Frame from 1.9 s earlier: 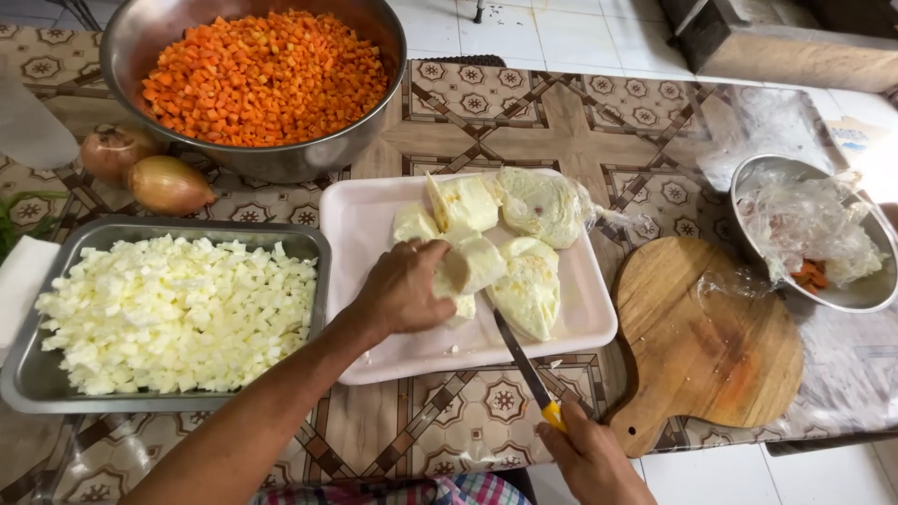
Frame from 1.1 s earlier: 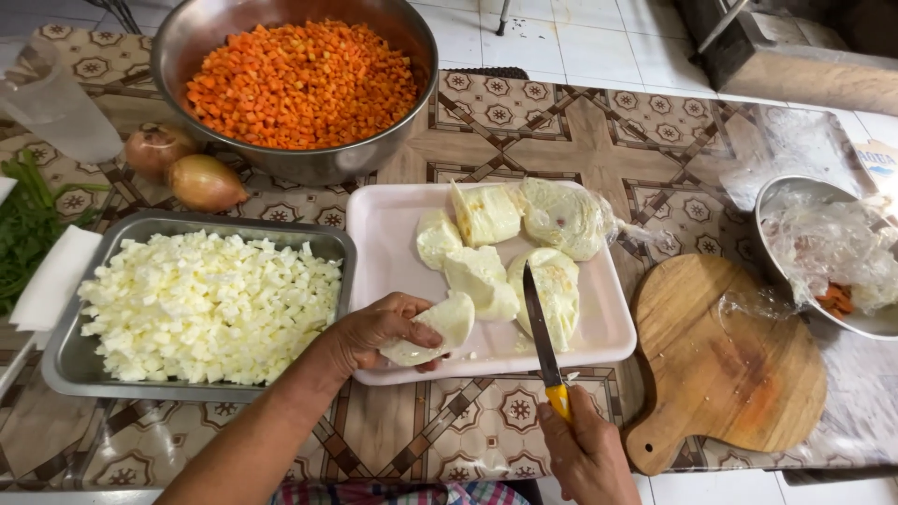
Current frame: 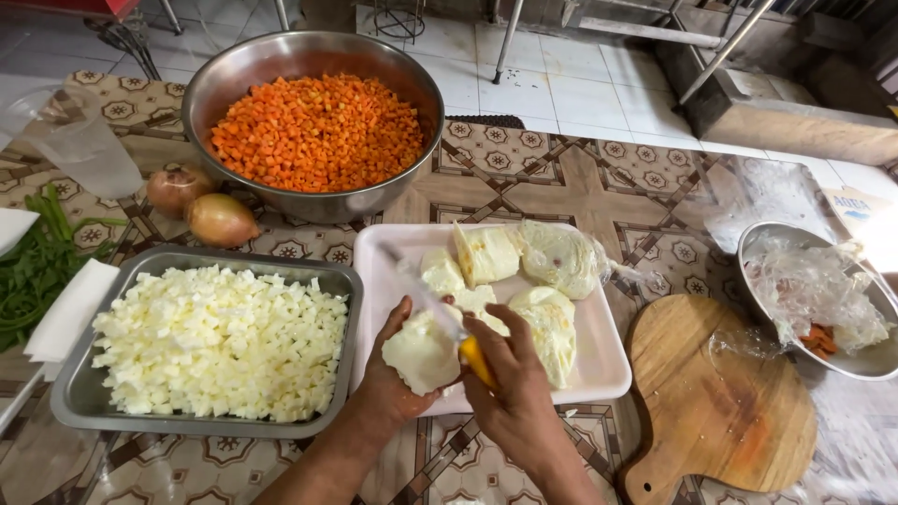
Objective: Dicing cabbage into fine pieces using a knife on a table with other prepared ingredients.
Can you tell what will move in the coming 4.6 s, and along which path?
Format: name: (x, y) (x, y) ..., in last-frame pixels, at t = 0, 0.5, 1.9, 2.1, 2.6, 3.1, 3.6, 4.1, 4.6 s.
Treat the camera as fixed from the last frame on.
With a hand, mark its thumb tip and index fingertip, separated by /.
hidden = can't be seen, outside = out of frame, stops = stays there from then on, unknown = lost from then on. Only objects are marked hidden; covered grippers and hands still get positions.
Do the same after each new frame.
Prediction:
yellow-handled knife: (455, 328) (466, 392) (470, 364) (471, 373) (464, 381) (467, 387) (455, 361) (475, 379) (474, 372)
pale cabbage wedge: (422, 352) (430, 341) (424, 345) (424, 339) (438, 336) (447, 338) (430, 329) (421, 319) (426, 310)
left hand: (408, 301)/(454, 300) (418, 315)/(435, 296) (414, 323)/(440, 300) (395, 288)/(433, 307) (402, 276)/(450, 304) (406, 277)/(457, 309) (409, 285)/(433, 279) (376, 265)/(422, 287) (387, 252)/(434, 275)
right hand: (468, 377)/(464, 316) (454, 425)/(471, 428) (466, 398)/(480, 423) (468, 415)/(477, 433) (459, 434)/(483, 437) (460, 422)/(478, 440) (445, 395)/(462, 420) (471, 429)/(493, 435) (471, 429)/(494, 434)

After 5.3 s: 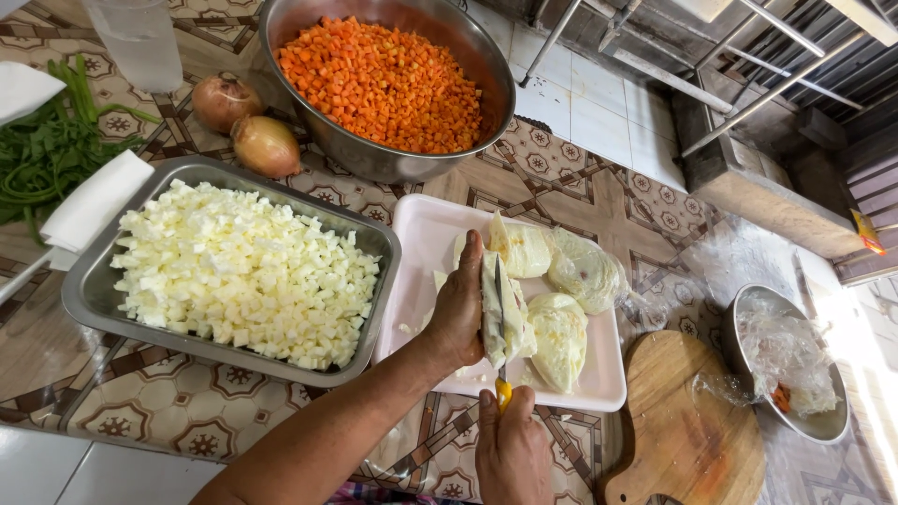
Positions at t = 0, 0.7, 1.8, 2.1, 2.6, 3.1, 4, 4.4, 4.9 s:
yellow-handled knife: (501, 351) (489, 373) (550, 335) (531, 302) (541, 289) (515, 305) (521, 308) (478, 348) (466, 343)
pale cabbage wedge: (500, 309) (497, 292) (494, 320) (501, 320) (492, 330) (477, 314) (474, 307) (433, 307) (432, 308)
left hand: (473, 234)/(520, 256) (528, 297)/(498, 285) (463, 254)/(502, 273) (514, 292)/(517, 289) (498, 312)/(513, 289) (469, 250)/(514, 241) (478, 259)/(514, 289) (410, 248)/(482, 264) (415, 246)/(487, 264)
right hand: (484, 396)/(499, 412) (475, 382)/(473, 401) (526, 340)/(526, 324) (500, 332)/(506, 334) (518, 325)/(522, 331) (486, 332)/(486, 338) (486, 332)/(498, 336) (478, 398)/(479, 396) (467, 397)/(477, 394)

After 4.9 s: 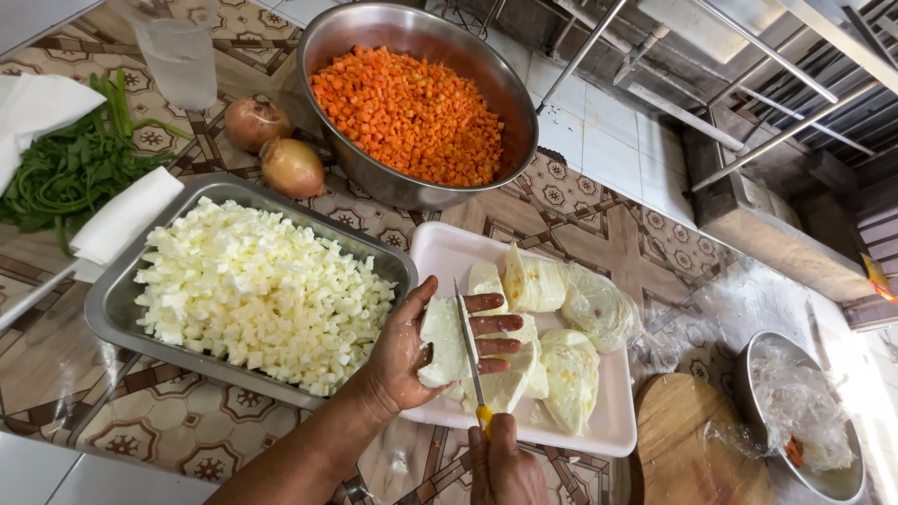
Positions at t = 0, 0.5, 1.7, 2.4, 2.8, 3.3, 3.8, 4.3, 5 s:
yellow-handled knife: (476, 376) (485, 379) (481, 385) (462, 385) (467, 381) (463, 387) (442, 381) (422, 369) (462, 339)
pale cabbage wedge: (446, 341) (459, 344) (465, 345) (475, 347) (472, 339) (466, 339) (449, 335) (409, 319) (373, 332)
left hand: (434, 278)/(503, 299) (443, 280)/(512, 307) (437, 275)/(513, 316) (454, 281)/(519, 328) (449, 277)/(510, 308) (444, 277)/(509, 310) (415, 278)/(482, 307) (385, 276)/(415, 278) (378, 269)/(426, 300)
right hand: (474, 432)/(483, 430) (481, 427)/(490, 440) (474, 431)/(483, 451) (452, 429)/(465, 444) (463, 430)/(468, 446) (459, 437)/(466, 453) (435, 422)/(452, 437) (418, 417)/(426, 403) (486, 376)/(491, 372)

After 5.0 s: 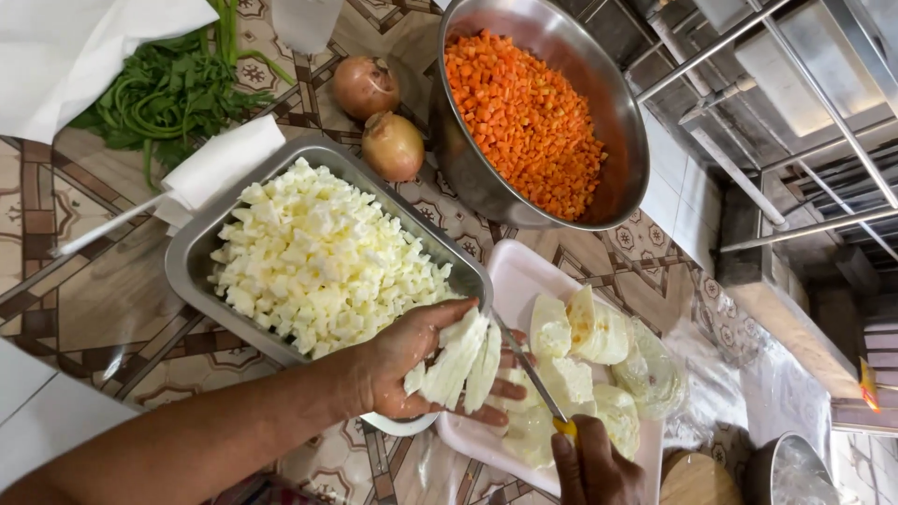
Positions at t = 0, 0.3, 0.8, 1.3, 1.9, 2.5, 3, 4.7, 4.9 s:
yellow-handled knife: (539, 387) (539, 375) (515, 367) (531, 371) (534, 376) (523, 362) (515, 384) (507, 394) (497, 400)
pale cabbage wedge: (460, 362) (452, 352) (444, 361) (442, 346) (439, 355) (441, 351) (435, 356) (438, 334) (439, 336)
left hand: (480, 296)/(525, 345) (476, 294)/(523, 336) (475, 301)/(512, 333) (461, 291)/(503, 318) (463, 291)/(507, 321) (456, 281)/(508, 313) (458, 286)/(509, 313) (445, 267)/(502, 297) (448, 267)/(504, 299)
right hand: (562, 438)/(562, 430) (562, 401)/(570, 399) (541, 383)/(554, 376) (555, 385)/(564, 381) (558, 381)/(569, 385) (545, 386)/(552, 390) (537, 383)/(557, 384) (518, 404)/(546, 400) (519, 401)/(544, 392)

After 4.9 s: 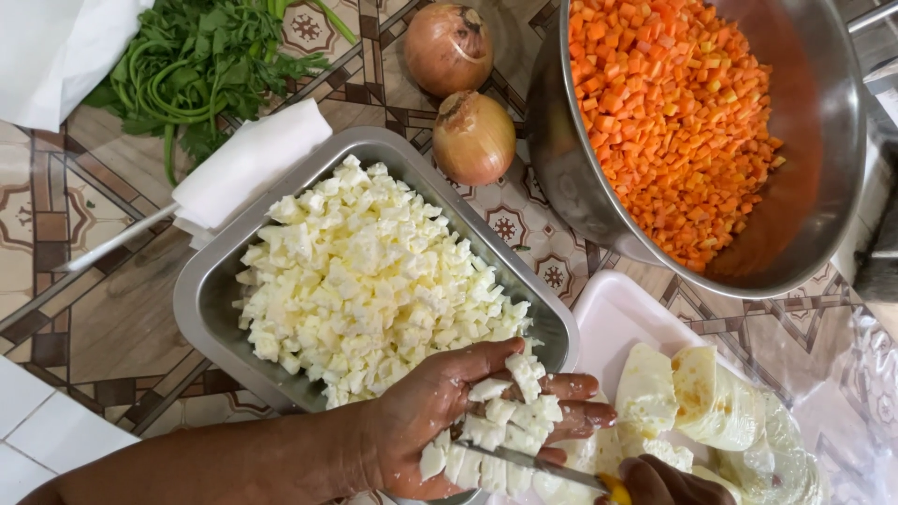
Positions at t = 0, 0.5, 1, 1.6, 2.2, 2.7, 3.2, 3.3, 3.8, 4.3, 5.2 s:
yellow-handled knife: (561, 471) (570, 458) (545, 472) (525, 441) (516, 432) outside outside outside outside outside outside
pale pink foam tray: (645, 424) (645, 424) (645, 424) (645, 424) (645, 424) (636, 427) (658, 408) (669, 410) (679, 429) (689, 448) (689, 448)
metal pan of diced cabbage: (376, 309) (376, 309) (376, 309) (376, 309) (376, 309) (373, 268) (369, 311) (367, 329) (351, 421) (373, 485) outside
pale cabbage wedge: (500, 435) (498, 420) (499, 417) (503, 362) hidden hidden hidden hidden hidden hidden hidden
left hand: (526, 340)/(599, 393) (518, 333)/(597, 376) (523, 333)/(595, 386) (515, 335)/(550, 326) (511, 444)/(524, 429) (475, 504)/(464, 463) outside outside outside outside outside
right hand: (590, 484)/(624, 477) (592, 480)/(615, 476) (575, 481)/(615, 485) (552, 489)/(569, 493) outside outside outside outside outside outside outside

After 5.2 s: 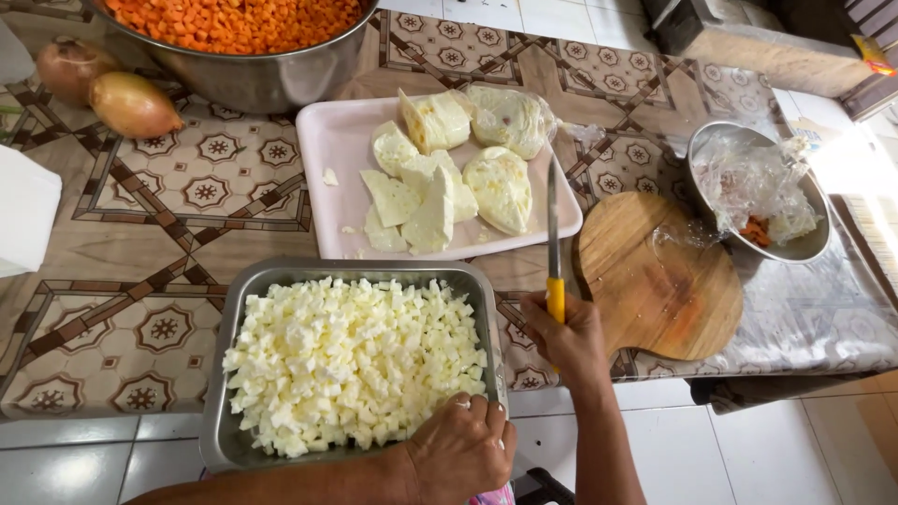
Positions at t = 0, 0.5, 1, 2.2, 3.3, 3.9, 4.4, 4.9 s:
yellow-handled knife: (554, 260) (520, 282) (554, 284) (549, 262) (467, 329) (477, 342) hidden hidden
pale pink foam tray: (438, 180) (438, 180) (459, 173) (474, 147) stops
metal pan of diced cabbage: (355, 368) (374, 375) (400, 360) (417, 307) stops
thin flat cabbage slice: (389, 198) (389, 198) (389, 198) (389, 198) (389, 198) (389, 198) (424, 171) (403, 138)
small cabbage scrap: (330, 177) (330, 177) (330, 177) (403, 150) (416, 243) hidden hidden hidden
left hand: (492, 426)/(488, 431) (347, 242)/(343, 268) (358, 222)/(353, 221) (390, 153)/(398, 152) (419, 251)/(418, 229) (419, 274)/(427, 263) (424, 160)/(415, 159) (413, 116)/(409, 117)
right hand: (522, 305)/(517, 311) (486, 318)/(503, 339) (517, 321)/(523, 323) (523, 298)/(522, 293) (474, 369)/(496, 377) (492, 386)/(510, 391) unknown

